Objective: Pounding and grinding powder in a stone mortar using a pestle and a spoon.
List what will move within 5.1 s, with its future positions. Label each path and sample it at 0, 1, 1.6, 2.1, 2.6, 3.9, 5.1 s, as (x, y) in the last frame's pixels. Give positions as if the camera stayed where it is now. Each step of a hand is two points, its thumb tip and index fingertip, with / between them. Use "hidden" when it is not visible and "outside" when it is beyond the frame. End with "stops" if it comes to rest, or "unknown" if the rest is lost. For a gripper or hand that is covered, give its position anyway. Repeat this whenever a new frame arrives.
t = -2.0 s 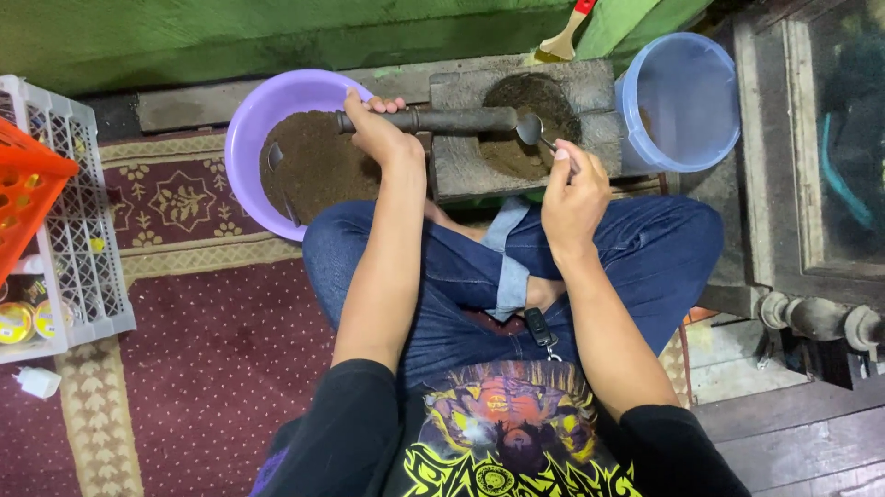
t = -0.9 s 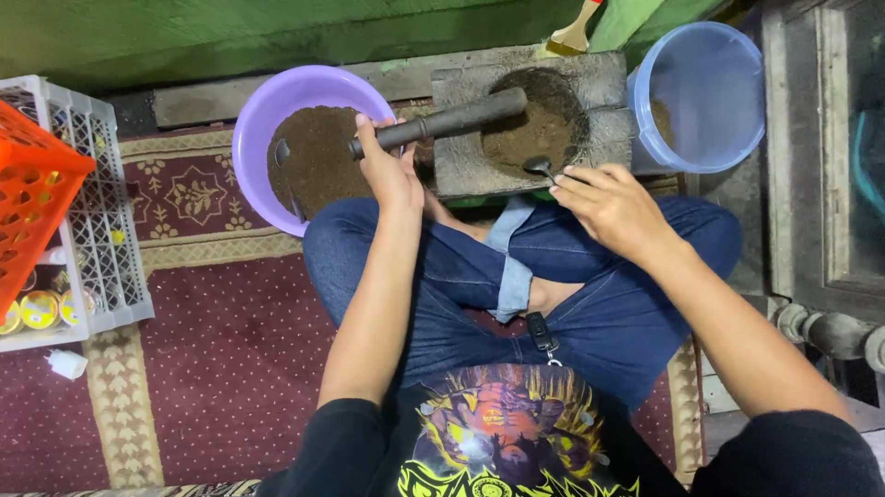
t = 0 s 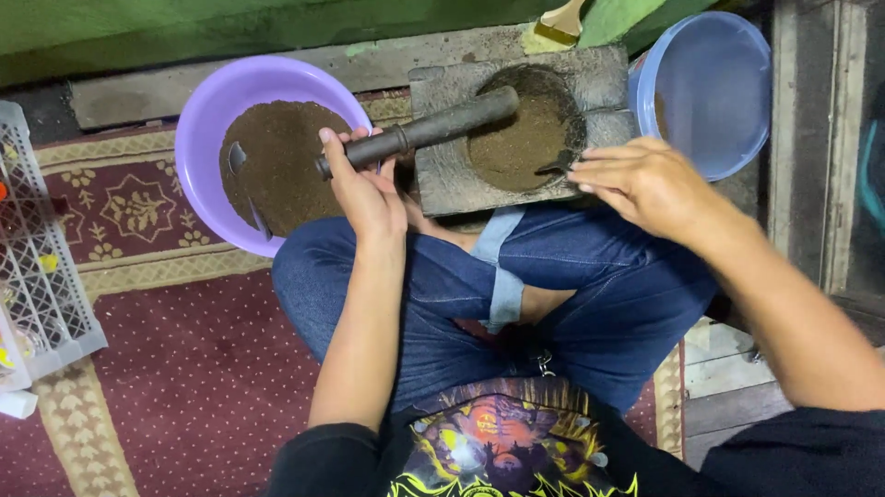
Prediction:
metal spoon: (574, 167) (536, 132) (519, 127) (542, 137) (564, 149) (553, 148) (552, 126)
left hand: (324, 138)/(347, 140) (328, 149)/(349, 159) (329, 150)/(352, 156) (328, 150)/(350, 156) (328, 152)/(350, 157) (329, 148)/(351, 149) (325, 153)/(347, 151)
right hand: (586, 193)/(568, 181) (554, 145)/(539, 132) (560, 136)/(530, 130) (576, 152)/(546, 144) (598, 170)/(574, 158) (576, 175)/(563, 169) (596, 138)/(569, 130)

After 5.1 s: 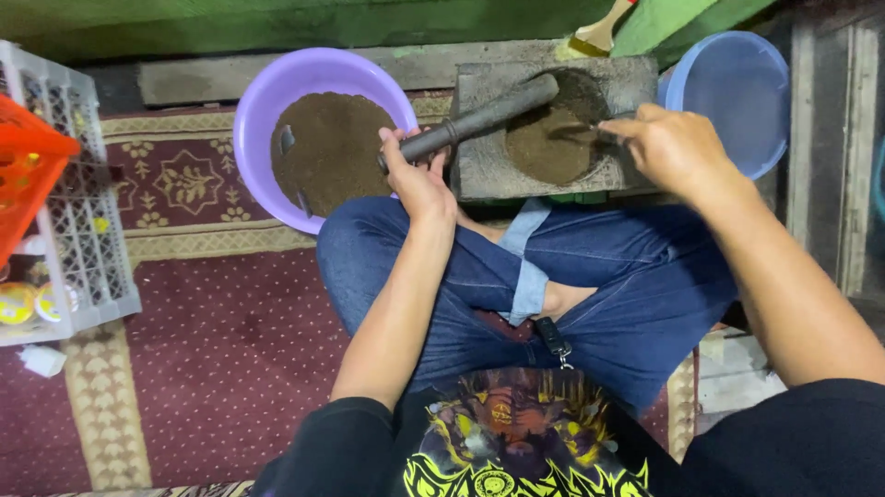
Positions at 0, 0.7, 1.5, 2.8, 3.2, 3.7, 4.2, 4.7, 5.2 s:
metal spoon: (590, 128) (597, 127) (585, 117) (583, 131) (604, 177) (596, 171) (559, 155) (581, 133) (559, 185)
left hand: (384, 131)/(401, 134) (393, 141)/(410, 137) (389, 145)/(409, 142) stops
right hand: (632, 141)/(606, 133) (617, 144)/(591, 131) (607, 133)/(584, 125) (606, 146)/(580, 136) (631, 197)/(605, 183) (624, 180)/(607, 184) (579, 175)/(556, 163) (611, 147)/(583, 138) (583, 212)/(562, 194)

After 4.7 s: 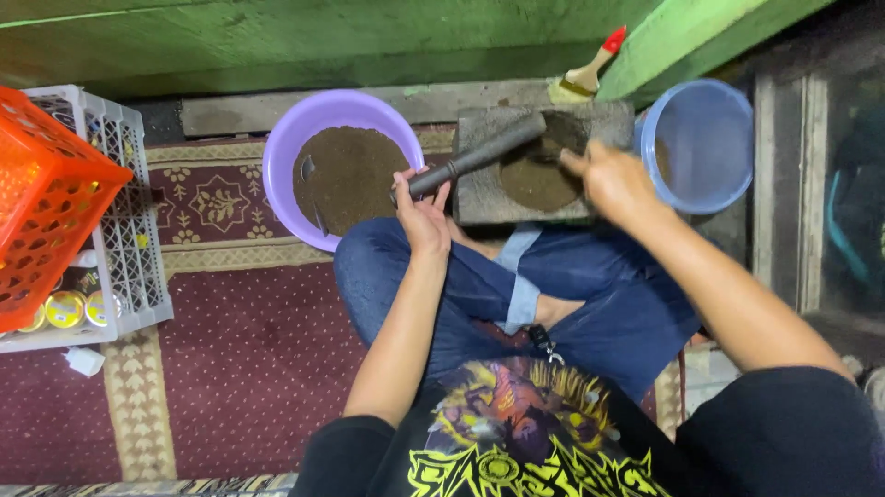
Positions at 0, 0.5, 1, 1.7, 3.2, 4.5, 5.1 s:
metal spoon: (563, 159) (544, 205) (568, 180) (582, 176) (561, 164) (573, 195) (581, 168)
right hand: (589, 170)/(565, 162) (565, 229)/(546, 212) (597, 181)/(588, 182) (601, 173)/(601, 178) (579, 178)/(557, 171) (600, 194)/(592, 202) (607, 169)/(605, 179)

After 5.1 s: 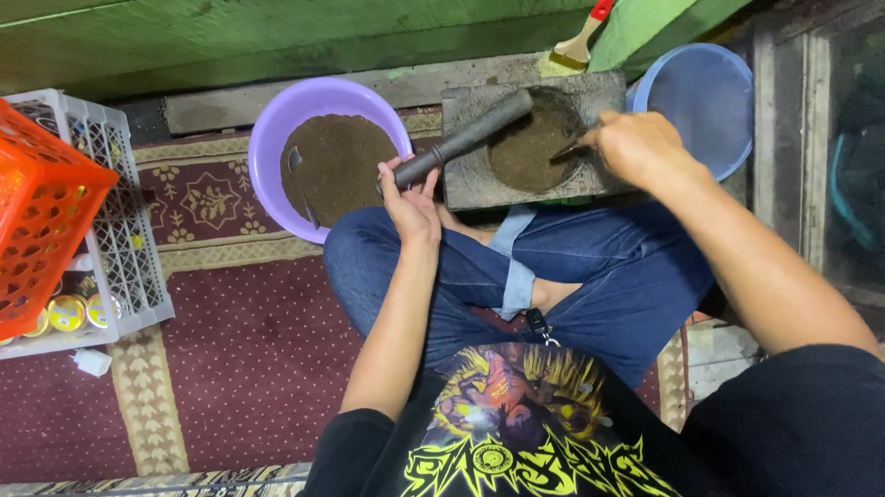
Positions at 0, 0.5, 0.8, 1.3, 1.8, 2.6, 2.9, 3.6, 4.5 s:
metal spoon: (574, 146) (568, 107) (536, 157) (563, 121) (543, 185) (568, 138) (563, 129) (543, 134) (556, 140)
right hand: (601, 146)/(599, 156) (592, 128)/(579, 126) (557, 165)/(533, 162) (584, 136)/(566, 132) (557, 196)/(550, 188) (576, 149)/(571, 150) (584, 143)/(567, 141) (551, 153)/(557, 150) (568, 152)/(564, 151)

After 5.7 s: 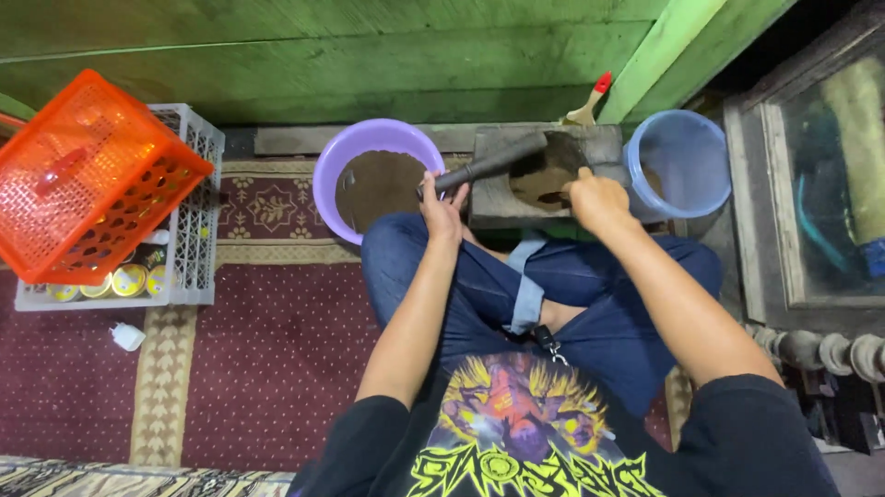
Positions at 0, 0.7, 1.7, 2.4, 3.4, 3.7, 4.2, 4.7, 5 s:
dark grey pestle: (483, 167) (483, 164) (482, 169) (485, 168) (484, 170) (484, 169) (487, 173) (500, 149) (501, 87)
metal spoon: (564, 196) (554, 174) (548, 201) (553, 196) (573, 171) (575, 169) (579, 181) (583, 192) (583, 192)
left hand: (426, 172)/(434, 174) (426, 172)/(435, 173) (429, 174)/(435, 176) (438, 171)/(445, 171) (441, 178)/(436, 175) (441, 178)/(436, 175) (427, 182)/(431, 179) (445, 139)/(447, 140) (449, 68)/(453, 80)
right hand: (580, 196)/(576, 200) (564, 186)/(555, 171) (563, 201)/(566, 199) (569, 206)/(569, 207) (583, 176)/(583, 185) (589, 174)/(583, 175) (535, 184)/(526, 148) (556, 164)/(553, 138) (547, 106)/(547, 82)

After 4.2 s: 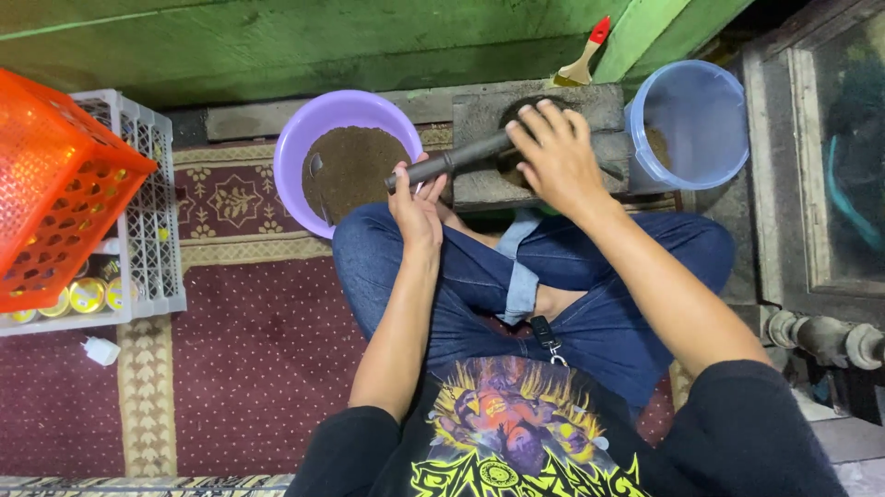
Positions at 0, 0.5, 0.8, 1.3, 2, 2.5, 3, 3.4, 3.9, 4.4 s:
dark grey pestle: (466, 156) (477, 130) (477, 49) (476, 75) (476, 91) (473, 80) stops
metal spoon: (573, 151) (577, 163) (577, 163) (577, 163) (577, 160) (582, 142) (575, 137) (543, 184) (572, 161) (576, 129)
left hand: (398, 170)/(404, 164) (410, 124)/(414, 124) (412, 30)/(419, 44) (410, 68)/(422, 75) (418, 87)/(424, 99) (452, 91)/(447, 79) (462, 106)/(452, 88) stops
right hand: (521, 166)/(509, 126) (544, 143)/(539, 113) (532, 69)/(530, 39) (525, 65)/(516, 43) (597, 156)/(605, 145) (602, 136)/(608, 140) (597, 150)/(582, 126) (569, 197)/(553, 176) (612, 170)/(581, 150) (592, 139)/(582, 121)

